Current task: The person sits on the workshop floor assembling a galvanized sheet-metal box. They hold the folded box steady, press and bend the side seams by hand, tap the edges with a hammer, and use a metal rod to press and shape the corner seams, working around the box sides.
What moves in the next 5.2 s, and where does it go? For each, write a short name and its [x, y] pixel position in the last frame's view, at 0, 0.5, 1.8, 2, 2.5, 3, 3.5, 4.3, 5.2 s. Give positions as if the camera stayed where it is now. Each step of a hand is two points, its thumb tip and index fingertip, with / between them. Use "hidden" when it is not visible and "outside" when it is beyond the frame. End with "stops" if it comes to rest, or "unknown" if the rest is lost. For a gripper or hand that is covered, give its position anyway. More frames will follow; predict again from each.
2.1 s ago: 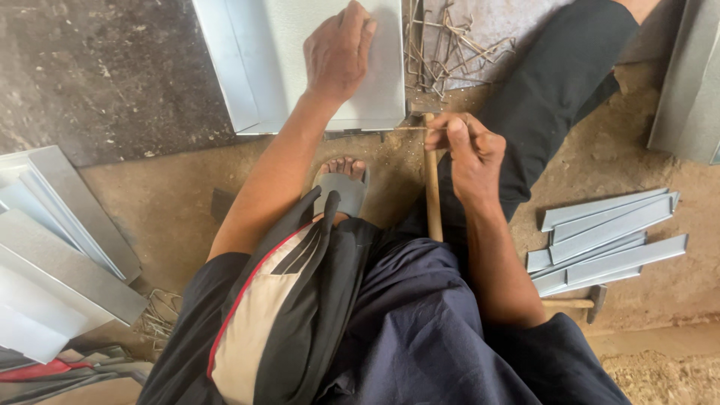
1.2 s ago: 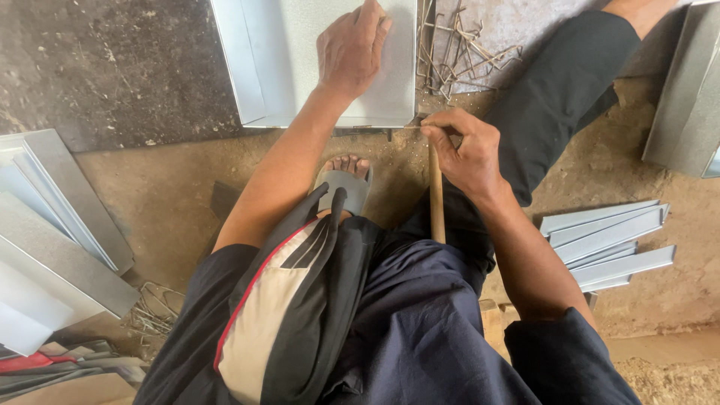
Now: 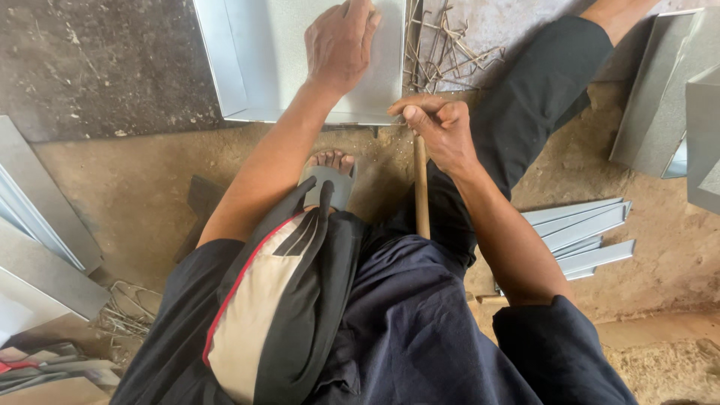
galvanized sheet-metal box: [304, 51] [298, 44] [296, 2] [297, 2] [295, 2] outside [324, 4] stops
left hand: [377, 14]/[366, 8] [375, 12]/[363, 13] [407, 28]/outside [406, 27]/outside [399, 27]/outside [402, 23]/outside outside [490, 233]/[504, 228] [510, 247]/[521, 243]
right hand: [404, 114]/[397, 117] [406, 75]/[381, 58] outside outside outside [536, 80]/[564, 58] [550, 236]/[568, 253] [560, 241]/[560, 243] [585, 257]/[585, 261]

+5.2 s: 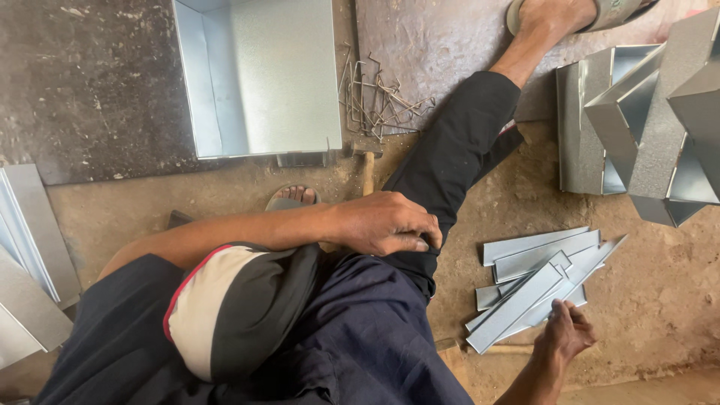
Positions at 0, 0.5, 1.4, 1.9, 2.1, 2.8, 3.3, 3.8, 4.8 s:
galvanized sheet-metal box: [261, 73] [261, 73] [261, 73] [251, 65] [253, 67] [253, 67] [246, 64] [253, 73] [259, 88]
sheet-metal side strip: [568, 281] [448, 156] [370, 110] [349, 78] [351, 78] [350, 60] [322, 69] [325, 63] [328, 90]
left hand: [423, 250]/[435, 246] [417, 193]/[433, 174] outside [335, 11]/outside [338, 12]/outside [332, 2]/outside outside [335, 131]/[306, 89] [345, 125]/[317, 78]
right hand: [558, 293]/[560, 298] [444, 234]/[441, 246] [365, 166]/[393, 120] [331, 119]/[359, 75] [327, 119]/[357, 76] [324, 107]/[348, 92] [315, 73]/[311, 76] [330, 72]/[330, 79] [337, 159]/[344, 157]

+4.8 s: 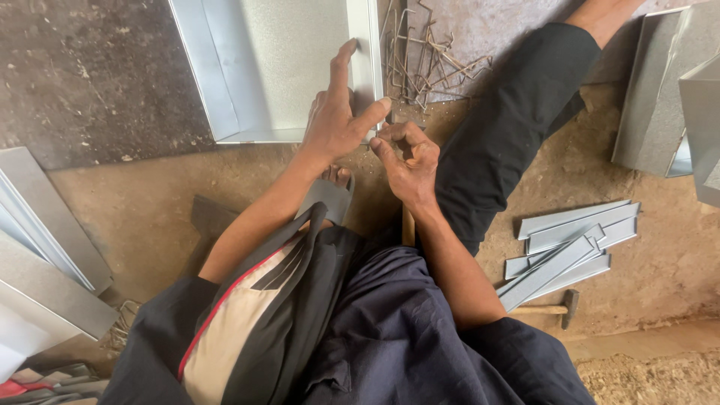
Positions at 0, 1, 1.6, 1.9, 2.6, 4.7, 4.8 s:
galvanized sheet-metal box: [281, 58] [282, 65] [292, 57] [285, 61] [284, 20] [296, 36] [298, 31]
sheet-metal side strip: [364, 56] [369, 61] [375, 56] [370, 61] [371, 16] [390, 43] [392, 40]
long wooden-handled hammer: [408, 214] [408, 214] [408, 214] [408, 214] [415, 175] [442, 161] [457, 159]
left hand: [387, 105]/[350, 40] [357, 100]/[376, 96] [378, 102]/[370, 112] [371, 107]/[359, 120] [380, 117]/[375, 115] outside outside
right hand: [374, 143]/[382, 140] [379, 140]/[383, 130] [384, 134]/[404, 117] [374, 147]/[381, 127] [397, 157]/[419, 122] [432, 165]/[437, 136] [447, 159]/[454, 133]

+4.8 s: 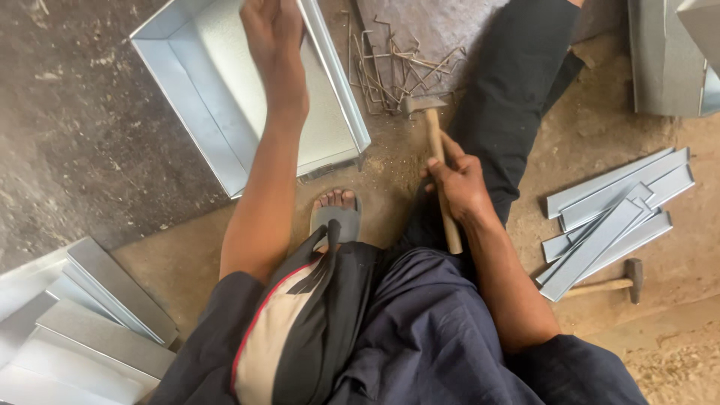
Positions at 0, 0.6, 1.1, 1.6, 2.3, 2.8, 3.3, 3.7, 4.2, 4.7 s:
galvanized sheet-metal box: [250, 88] [253, 96] [241, 80] [241, 80] [241, 80] [241, 80] [237, 74] [229, 86] [232, 87] [237, 85]
sheet-metal side strip: [334, 70] [338, 81] [318, 46] [318, 46] [318, 46] [318, 46] [315, 43] [317, 52] [326, 59] [320, 57]
long wooden-handled hammer: [438, 160] [402, 157] [414, 187] [415, 203] [415, 203] [415, 203] [415, 203] [415, 203] [417, 144] [395, 156]
dark short-handled sledge head: [234, 262] [234, 262] [234, 262] [227, 279] [226, 270] [225, 263] [291, 104] [303, 122] [308, 124] [302, 127]
left hand: outside [363, 125]/[339, 77] [283, 132]/[266, 105] [243, 265]/[227, 254] [228, 257]/[226, 250] [220, 265]/[232, 251] [310, 102]/[286, 67] [329, 122]/[302, 56] [322, 114]/[333, 66] [322, 113]/[326, 78]
right hand: [431, 161]/[434, 133] [399, 163]/[394, 140] [400, 176]/[422, 133] [423, 146]/[424, 131] [405, 141]/[402, 129] [404, 143]/[403, 129] [335, 127]/[339, 81] [343, 132]/[348, 93] [429, 162]/[421, 182] [403, 171]/[412, 189]

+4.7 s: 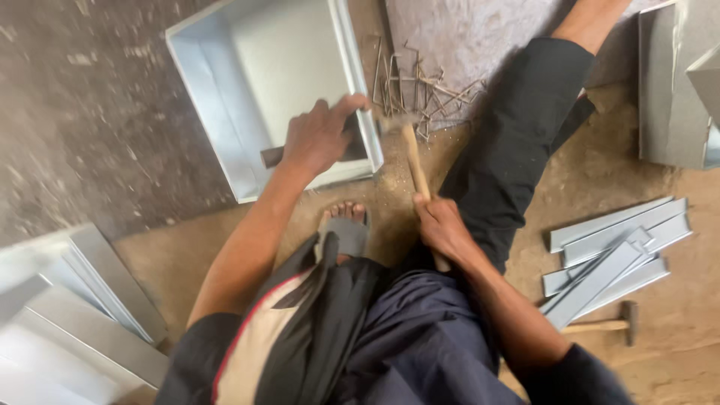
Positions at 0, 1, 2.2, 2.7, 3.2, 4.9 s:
galvanized sheet-metal box: [276, 96] [287, 105] [295, 99] [315, 71] outside hidden
sheet-metal side strip: [357, 79] [362, 94] [362, 79] [421, 55] hidden hidden
long wooden-handled hammer: [419, 178] [398, 70] [429, 200] stops
dark short-handled sledge head: [332, 141] [307, 44] [235, 195] hidden hidden [251, 271]
left hand: [350, 130]/[360, 98] [326, 42]/outside [224, 154]/[253, 161] [244, 238]/[236, 234] [259, 184]/[258, 174] unknown
right hand: [420, 193]/[425, 211] [403, 97]/[405, 127] [405, 181]/[428, 146] [422, 128]/[427, 103] outside [439, 128]/[435, 132]

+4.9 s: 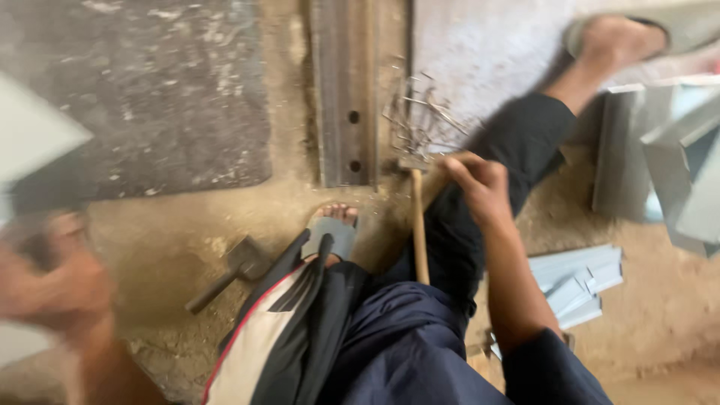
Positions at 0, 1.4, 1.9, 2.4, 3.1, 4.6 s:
open-sided folded sheet-metal tray: hidden [340, 78] [340, 78] [340, 78] [329, 77] [324, 86]
bent wire rod: hidden [465, 134] [448, 156] [426, 168] [457, 47] outside
right hand: [448, 159]/[442, 162] [508, 131]/[505, 131] [489, 151]/[475, 157] [472, 184]/[454, 179] [505, 42]/[487, 52] outside

